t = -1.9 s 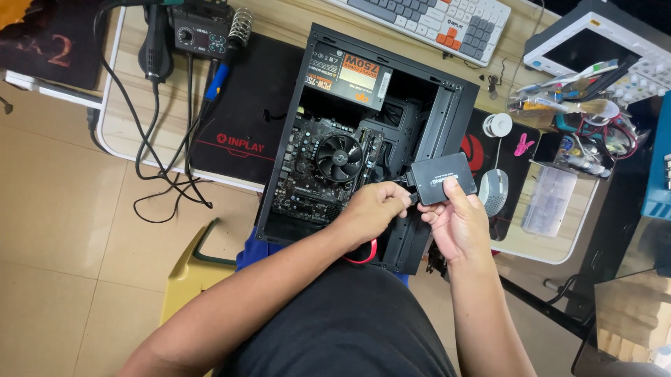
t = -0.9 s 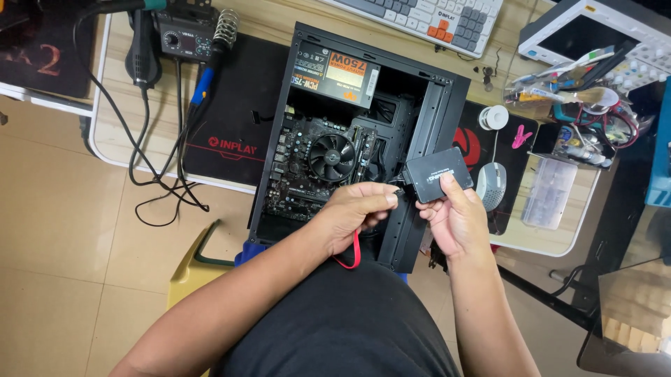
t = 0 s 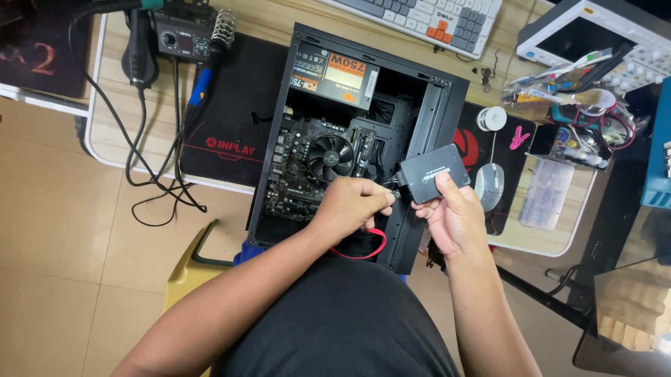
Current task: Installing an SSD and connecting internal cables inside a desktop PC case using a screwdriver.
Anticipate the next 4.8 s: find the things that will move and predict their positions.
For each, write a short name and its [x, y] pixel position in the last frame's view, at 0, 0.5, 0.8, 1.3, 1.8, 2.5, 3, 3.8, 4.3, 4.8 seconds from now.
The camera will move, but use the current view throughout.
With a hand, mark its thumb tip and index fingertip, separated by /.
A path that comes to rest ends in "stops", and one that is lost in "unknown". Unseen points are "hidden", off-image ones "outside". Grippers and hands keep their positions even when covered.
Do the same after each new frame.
red SATA data cable: [382, 243] [386, 242] [386, 242] [385, 242] [386, 242] [389, 242] [389, 244] [392, 246] [389, 249] [398, 253]
left hand: [389, 198]/[394, 198] [392, 196]/[392, 198] [392, 195]/[392, 198] [391, 193]/[388, 195] [389, 200]/[390, 195] [383, 195]/[385, 199] [391, 183]/[394, 185] [400, 200]/[396, 204] [397, 197]/[395, 199] [395, 197]/[393, 193]
right hand: [439, 174]/[428, 181] [433, 176]/[423, 180] [431, 177]/[422, 179] [428, 176]/[421, 178] [425, 179]/[421, 180] [433, 177]/[429, 180] [429, 173]/[427, 177] [422, 179]/[421, 182] [423, 181]/[422, 184] [426, 186]/[425, 188]

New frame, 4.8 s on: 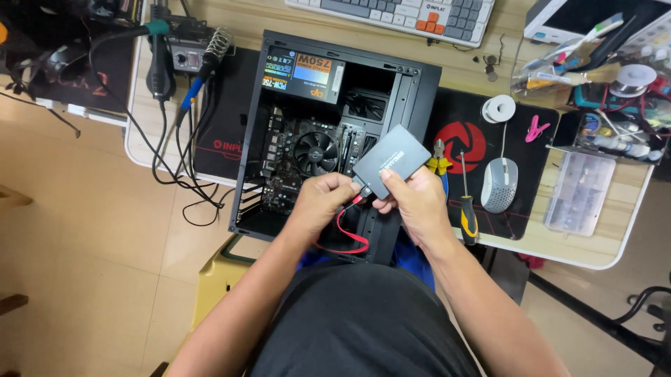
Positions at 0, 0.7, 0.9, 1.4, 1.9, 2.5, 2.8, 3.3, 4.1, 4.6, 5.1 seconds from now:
dark grey 2.5-inch SSD: [391, 161] [349, 132] [347, 125] [367, 156] hidden hidden hidden hidden hidden hidden hidden
red SATA data cable: [365, 244] [341, 225] [344, 222] [318, 245] [327, 248] stops
yellow and black screwdriver: [468, 212] [468, 212] [468, 212] [468, 212] [468, 212] [468, 212] [465, 206] [473, 211] [481, 214] [480, 204] [453, 187]
left hand: [357, 186]/[358, 183] [359, 136]/[354, 133] [354, 131]/[351, 126] [371, 156]/[365, 146] [381, 171]/[385, 158] [378, 176]/[380, 155] [379, 164]/[379, 155] [372, 135]/[372, 147] [369, 141]/[375, 152] [370, 147]/[381, 159] [373, 147]/[386, 159]
right hand: [382, 173]/[384, 176] [341, 238]/[340, 217] [347, 232]/[343, 219] [340, 233]/[341, 223] [373, 230]/[391, 210] [427, 223]/[430, 214] [461, 227]/[479, 216] [462, 228]/[481, 220] [489, 241]/[511, 222] [494, 227]/[522, 209] [459, 204]/[490, 186]

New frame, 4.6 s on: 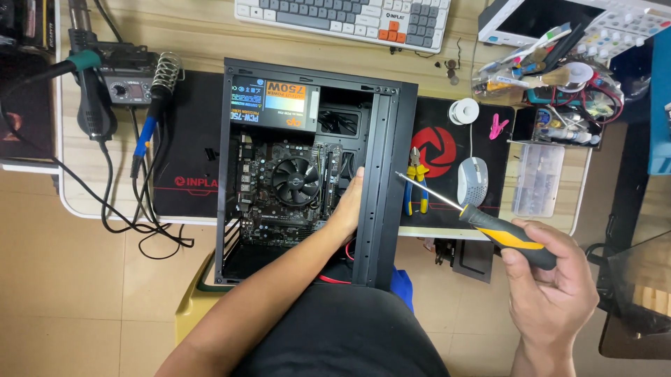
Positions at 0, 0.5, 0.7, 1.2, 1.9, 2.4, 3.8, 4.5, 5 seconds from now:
yellow and black screwdriver: [482, 221] [463, 214] [447, 200] [427, 191] [422, 180] [422, 180] [417, 175] stops
left hand: [358, 168]/[365, 174] [360, 167]/[370, 173] [361, 167]/[371, 173] [362, 169]/[373, 174] [363, 170]/[373, 174] [363, 169]/[374, 177] stops
right hand: [506, 248]/[531, 229] [480, 238]/[511, 220] [460, 221]/[484, 203] [444, 210]/[454, 190] [424, 188]/[449, 171] [427, 197]/[456, 185] [423, 186]/[452, 174] [422, 191]/[452, 180] [417, 187]/[462, 190]

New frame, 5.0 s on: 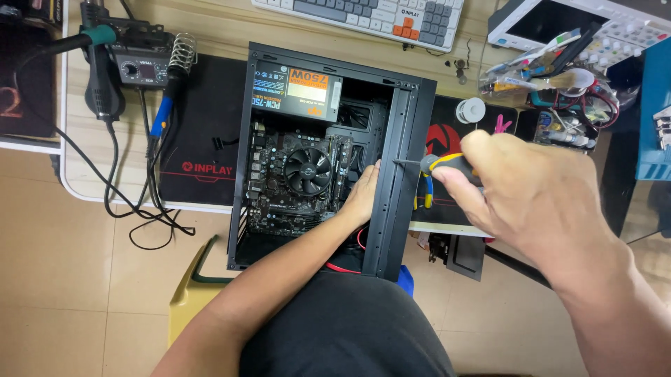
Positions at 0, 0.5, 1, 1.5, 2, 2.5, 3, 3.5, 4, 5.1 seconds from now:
yellow and black screwdriver: [442, 164] [441, 165] [445, 164] [446, 162] [447, 167] [491, 176] [493, 205] [487, 247] [415, 286] [398, 265]
left hand: [377, 161]/[388, 171] [376, 161]/[387, 176] [376, 161]/[387, 173] [376, 161]/[386, 170] [378, 162]/[385, 169] [371, 159]/[376, 165] [367, 186]/[369, 198] [225, 195]/[233, 195] [218, 160]/[213, 156] [177, 217]/[182, 211]
right hand: [443, 174]/[488, 177] [454, 181]/[469, 159] [450, 171]/[503, 175] [450, 179]/[485, 157] [456, 180]/[479, 165] [502, 186]/[530, 168] [521, 213]/[534, 195] [533, 266]/[533, 238] [447, 300]/[447, 277] [435, 267]/[425, 250]

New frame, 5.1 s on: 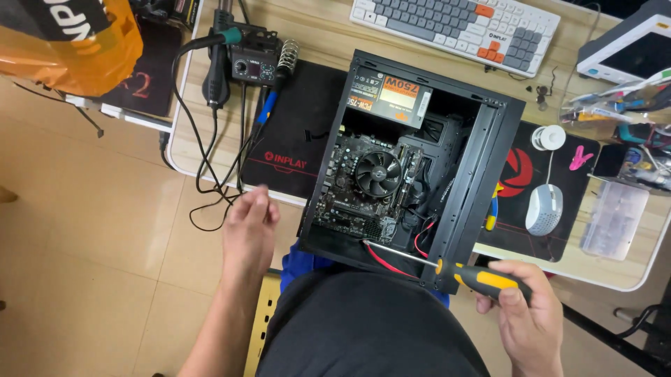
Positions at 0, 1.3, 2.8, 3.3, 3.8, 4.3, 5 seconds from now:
yellow and black screwdriver: [463, 275] [478, 285] [533, 289] [511, 278] [501, 269] [498, 266] [509, 258]
small screw: hidden [438, 210] [482, 227] [474, 220] [466, 215] [466, 212] [471, 213]
left hand: [264, 197]/[268, 193] [435, 203]/[432, 195] [454, 192]/[446, 185] [449, 200]/[450, 189] stops
right hand: [505, 283]/[493, 265] [498, 316]/[490, 285] [537, 328]/[568, 315] [507, 314]/[531, 302] [497, 310]/[518, 293] [502, 303]/[514, 286] [506, 285]/[538, 275]

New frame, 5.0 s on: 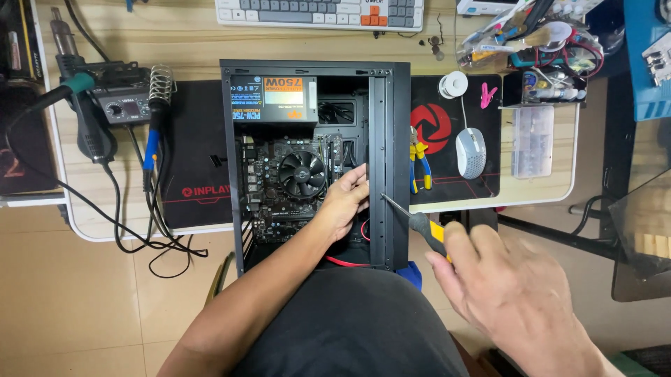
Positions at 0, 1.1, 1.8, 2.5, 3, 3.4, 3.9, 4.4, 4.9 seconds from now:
yellow and black screwdriver: [428, 228] [418, 228] [423, 224] [418, 220] [418, 221] [413, 223] [415, 227] [416, 227] [456, 196]
left hand: [375, 181]/[375, 164] [375, 181]/[374, 164] [375, 182]/[374, 164] [376, 181]/[375, 165] [375, 183]/[372, 165] [376, 183]/[374, 165] [376, 183]/[376, 165] [377, 182]/[378, 165] [370, 166]/[364, 149]
right hand: [431, 255]/[456, 237] [422, 259]/[446, 241] [426, 248]/[461, 239] [440, 244]/[439, 225] [449, 240]/[433, 229] [431, 249]/[426, 221] [426, 253]/[427, 230] [422, 245]/[431, 224] [464, 224]/[483, 181]

